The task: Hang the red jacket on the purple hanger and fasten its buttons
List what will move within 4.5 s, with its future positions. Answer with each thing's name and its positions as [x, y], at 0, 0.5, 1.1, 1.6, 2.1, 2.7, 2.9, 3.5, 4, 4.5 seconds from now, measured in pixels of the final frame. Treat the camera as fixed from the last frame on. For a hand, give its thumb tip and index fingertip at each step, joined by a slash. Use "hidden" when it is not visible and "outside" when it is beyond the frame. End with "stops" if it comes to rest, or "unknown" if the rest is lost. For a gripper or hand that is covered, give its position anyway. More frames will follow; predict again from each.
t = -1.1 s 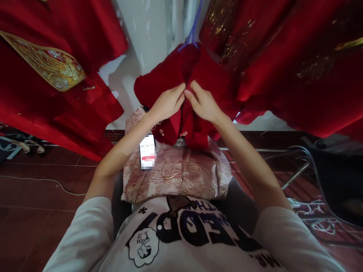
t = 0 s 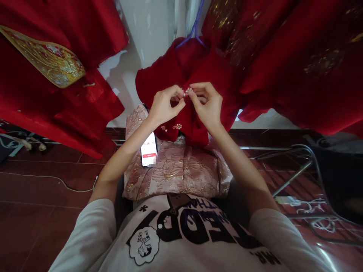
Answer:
left hand: [185, 100]/[184, 99] [188, 100]/[185, 98] [187, 99]/[186, 101] [168, 104]/[174, 103] [163, 116]/[166, 110] [163, 114]/[164, 109] [162, 113]/[164, 110] [163, 113]/[164, 110] [163, 129]/[167, 130] [164, 131]/[166, 130]
right hand: [187, 91]/[187, 87] [185, 95]/[187, 88] [184, 98]/[187, 87] [207, 111]/[207, 97] [195, 126]/[195, 116] [167, 113]/[166, 110] [168, 111]/[167, 109] [169, 109]/[167, 108] [184, 124]/[182, 125] [181, 133]/[183, 130]

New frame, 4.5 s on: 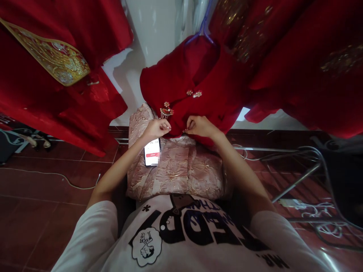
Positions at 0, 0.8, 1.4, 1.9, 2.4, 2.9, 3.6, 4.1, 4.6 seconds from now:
left hand: [168, 130]/[169, 130] [169, 131]/[171, 130] [161, 126]/[166, 122] [169, 133]/[171, 127] [171, 131]/[170, 130] [171, 128]/[170, 132] [170, 106]/[168, 110] [188, 101]/[185, 106] [198, 93]/[197, 91]
right hand: [185, 133]/[188, 129] [176, 129]/[175, 129] [186, 113]/[190, 112] [192, 107]/[197, 106] [191, 109]/[196, 108] [191, 110]/[196, 108] [191, 110]/[196, 108] [196, 107]/[202, 104] [201, 104]/[207, 101]

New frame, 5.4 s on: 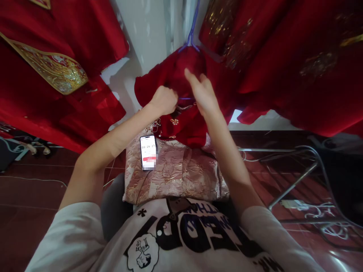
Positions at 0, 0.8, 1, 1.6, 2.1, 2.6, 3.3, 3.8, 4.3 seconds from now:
red jacket with ornate buttons: [184, 94] [187, 82] [182, 91] [150, 116] stops
pink brocade dress: [178, 172] [180, 158] stops
left hand: [178, 103]/[176, 99] [150, 83]/[148, 78] [141, 80]/[144, 82] [151, 80]/[150, 82] [144, 82]/[140, 90] [149, 99]/[145, 102] [172, 109]/[175, 110] stops
right hand: [185, 71]/[192, 68] [219, 86]/[228, 89] [227, 83]/[230, 90] [232, 81]/[233, 81] [250, 89]/[249, 89] [225, 121]/[223, 120] [263, 91]/[261, 86] stops

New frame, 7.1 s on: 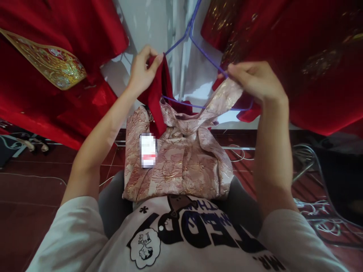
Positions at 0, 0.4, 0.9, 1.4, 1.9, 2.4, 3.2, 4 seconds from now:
red jacket with ornate buttons: [159, 94] [157, 94] [170, 90] [191, 86] [186, 92] [187, 87] [184, 90] [185, 91]
pink brocade dress: [179, 154] [177, 169] stops
purple hanger: [191, 64] [188, 65] [190, 64] [194, 62] [191, 44] stops
left hand: [162, 56]/[157, 63] [153, 65]/[150, 70] [156, 63]/[150, 71] [157, 72]/[150, 81] [159, 73]/[150, 81] [155, 78]/[149, 81] [180, 99]/[175, 92] [183, 102]/[179, 98]
right hand: [223, 66]/[221, 78] [170, 100]/[167, 94] [208, 90]/[203, 72] [272, 70]/[261, 71] [195, 84]/[193, 71] unknown

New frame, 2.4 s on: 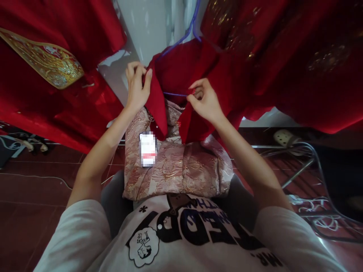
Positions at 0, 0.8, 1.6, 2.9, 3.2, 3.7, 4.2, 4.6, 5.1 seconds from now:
left hand: [154, 75]/[148, 78] [180, 97]/[174, 89] [183, 100]/[178, 96] [187, 108]/[187, 97] [182, 110]/[184, 98] [179, 116]/[178, 115] [172, 122]/[170, 120] [161, 120]/[161, 111] [159, 115]/[160, 109]

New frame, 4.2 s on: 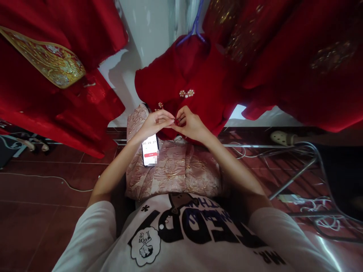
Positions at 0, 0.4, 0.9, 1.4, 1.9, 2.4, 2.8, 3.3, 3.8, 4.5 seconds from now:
left hand: [174, 121]/[172, 119] [162, 119]/[162, 110] [160, 114]/[162, 108] [161, 111]/[162, 107] [160, 107]/[161, 104] [163, 120]/[160, 115] [164, 135]/[164, 130] [165, 134]/[166, 129] [165, 130]/[167, 128] [160, 130]/[164, 127]
right hand: [165, 128]/[179, 117] [167, 128]/[181, 116] [159, 110]/[166, 106] [164, 109]/[164, 108] [165, 106]/[164, 105] [173, 113]/[170, 111] [181, 131]/[182, 128] [172, 131]/[177, 127] [169, 128]/[169, 127] [180, 121]/[179, 121]

